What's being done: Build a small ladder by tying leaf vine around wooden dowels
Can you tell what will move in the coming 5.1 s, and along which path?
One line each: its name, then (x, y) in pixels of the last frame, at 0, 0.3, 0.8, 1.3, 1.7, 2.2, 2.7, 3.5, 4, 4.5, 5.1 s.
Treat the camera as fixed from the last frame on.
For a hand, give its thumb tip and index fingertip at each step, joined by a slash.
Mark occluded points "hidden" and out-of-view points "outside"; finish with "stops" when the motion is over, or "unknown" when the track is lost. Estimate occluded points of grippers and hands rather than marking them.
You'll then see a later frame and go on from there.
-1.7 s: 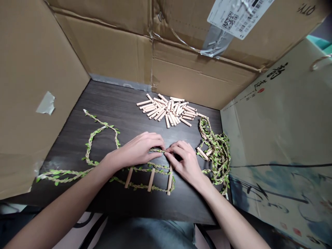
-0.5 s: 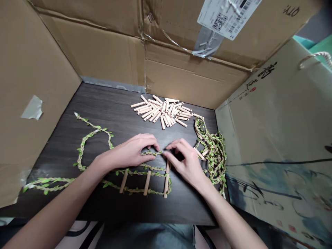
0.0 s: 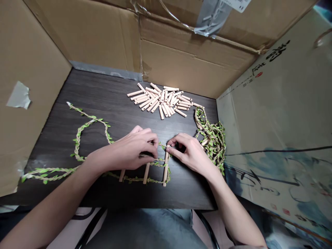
leaf vine rope: (109, 137) (110, 138) (108, 134) (107, 137) (107, 136) (107, 135) (107, 135) (109, 138) (137, 145) (148, 143) (148, 133)
wooden dowel with two holes: (168, 154) (168, 154) (167, 156) (167, 154) (167, 161) (167, 161) (167, 160) (167, 155) (167, 158) (172, 164) (179, 171)
left hand: (155, 159)/(155, 161) (154, 160)/(154, 163) (151, 154)/(151, 158) (151, 150)/(152, 155) (151, 143)/(149, 147) (151, 142)/(147, 147) (151, 142)/(148, 147) (151, 145)/(158, 144) (133, 141)/(131, 140) (142, 143)/(139, 149) (141, 136)/(133, 144)
right hand: (166, 149)/(168, 148) (167, 149)/(170, 147) (166, 156)/(167, 153) (161, 161)/(161, 158) (160, 147)/(159, 146) (160, 146)/(160, 148) (161, 146)/(160, 148) (165, 147)/(166, 144) (162, 149)/(164, 147) (157, 148)/(156, 142) (163, 146)/(164, 136)

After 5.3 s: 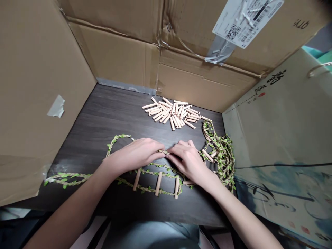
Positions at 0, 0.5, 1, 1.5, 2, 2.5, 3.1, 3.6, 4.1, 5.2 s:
leaf vine rope: (163, 152) (167, 156) (185, 150) (191, 150) (193, 160) (193, 162) (189, 163) (193, 143) (195, 142) (186, 144)
wooden dowel with two holes: hidden hidden hidden hidden (173, 124) (173, 147) (171, 148) (172, 145) (172, 145) (173, 148)
left hand: (166, 155)/(160, 159) (166, 156)/(157, 162) (170, 138)/(170, 130) (174, 128)/(174, 117) (173, 131)/(176, 118) (174, 159)/(179, 136) (180, 150)/(179, 150) (177, 153)/(176, 153) (178, 153)/(170, 149) (177, 146)/(178, 150)
right hand: (166, 155)/(167, 157) (170, 161)/(170, 140) (182, 143)/(181, 145) (192, 137)/(187, 145) (189, 140)/(186, 146) (185, 146)/(183, 148) (180, 152)/(180, 148) (178, 153)/(175, 154) (177, 157)/(174, 155) (187, 144)/(185, 150)

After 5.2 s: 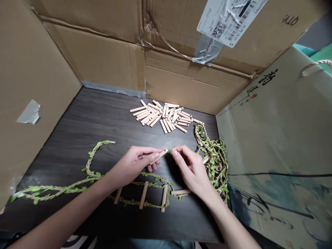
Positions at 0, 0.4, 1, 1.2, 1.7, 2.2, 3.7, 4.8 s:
leaf vine rope: (173, 151) (183, 149) (181, 148) (181, 148) (181, 149) (181, 149) (167, 170) (169, 174)
wooden dowel with two holes: (159, 156) (156, 154) (152, 157) (151, 156) (151, 156) (151, 158) (152, 153) (155, 154)
left hand: (163, 155)/(166, 157) (160, 156)/(160, 154) (162, 158)/(156, 165) (162, 157)/(152, 168) (162, 160)/(144, 164) (162, 160)/(153, 169) (156, 146)/(162, 146) (160, 155)/(163, 147)
right hand: (174, 152)/(173, 159) (165, 159)/(164, 161) (159, 165)/(161, 166) (160, 164)/(163, 166) (162, 164)/(159, 164) (164, 165)/(162, 166) (160, 152)/(162, 154) (159, 155)/(161, 156)

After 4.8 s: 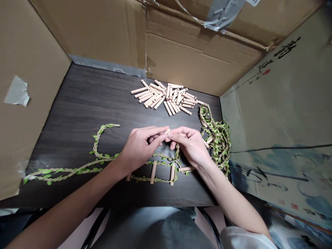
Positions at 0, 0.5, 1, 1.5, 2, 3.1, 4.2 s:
leaf vine rope: (177, 152) (175, 151) (174, 152) (174, 153) (170, 143) (153, 132) (106, 126)
wooden dowel with two holes: (162, 135) (162, 138) (160, 142) stops
left hand: (168, 135)/(169, 128) (168, 138)/(167, 132) (169, 142)/(164, 137) (166, 138)/(164, 141) (161, 137)/(160, 141) (146, 131)/(144, 138) (156, 136)/(155, 138)
right hand: (168, 135)/(168, 136) (167, 140)/(167, 139) (167, 141)/(165, 139) (166, 144)/(166, 140) (155, 153)/(161, 129) (153, 155)/(160, 133) (154, 154)/(159, 135)

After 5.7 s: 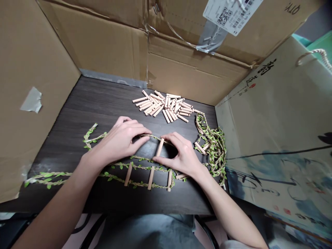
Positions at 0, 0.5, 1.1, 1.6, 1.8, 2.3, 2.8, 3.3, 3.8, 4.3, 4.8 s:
leaf vine rope: (153, 136) (110, 127) (107, 120) (109, 118) (109, 118) (141, 125) (124, 122) (122, 118) (127, 114) (126, 112) (128, 111)
wooden dowel with two holes: (182, 176) (182, 176) hidden hidden hidden (179, 152) (181, 149) (181, 138) stops
wooden dowel with two holes: (160, 147) (160, 148) (162, 146) (160, 147) (163, 146) (167, 143) (166, 141) (161, 141) (157, 140) (151, 138) (152, 137)
left hand: (152, 138)/(152, 137) (155, 142)/(155, 140) (147, 133)/(146, 136) (155, 138)/(153, 141) (151, 136)/(151, 136) (135, 123)/(139, 117) (165, 149)/(164, 151) (159, 148)/(159, 151) (153, 147)/(156, 150) (144, 141)/(151, 147) (148, 145)/(150, 148)
right hand: (153, 159)/(160, 140) (153, 159)/(160, 140) (154, 158)/(162, 139) (153, 159)/(160, 140) (156, 157)/(163, 139) (170, 150)/(173, 137) (179, 161)/(179, 162) (169, 158)/(171, 160) (164, 157)/(166, 158) (166, 158)/(164, 150) (171, 156)/(173, 153)

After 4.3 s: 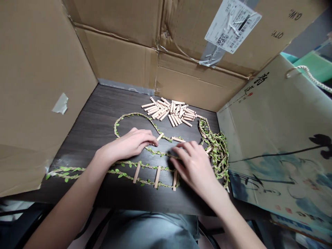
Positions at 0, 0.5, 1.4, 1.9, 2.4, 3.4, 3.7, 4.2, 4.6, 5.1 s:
leaf vine rope: (137, 114) (139, 114) (140, 118) (144, 120) (146, 120) (146, 118) stops
wooden dowel with two holes: (159, 138) (159, 137) (162, 139) (170, 143) (172, 142) (172, 142) stops
left hand: (152, 141)/(158, 147) (155, 145)/(157, 148) (161, 141)/(163, 141) (171, 145)/(170, 144) (171, 149)/(171, 144) (171, 152)/(170, 145) (171, 153)/(170, 145) (171, 153)/(168, 146) (172, 153)/(170, 142) (169, 151)/(168, 144)
right hand: (172, 157)/(171, 150) (176, 156)/(179, 154) (170, 143)/(169, 141) (172, 146)/(171, 145) (173, 148)/(170, 148) (170, 149)/(169, 150) (170, 150)/(169, 151) (168, 152)/(170, 151) (168, 150)/(171, 150) (170, 150)/(167, 150)

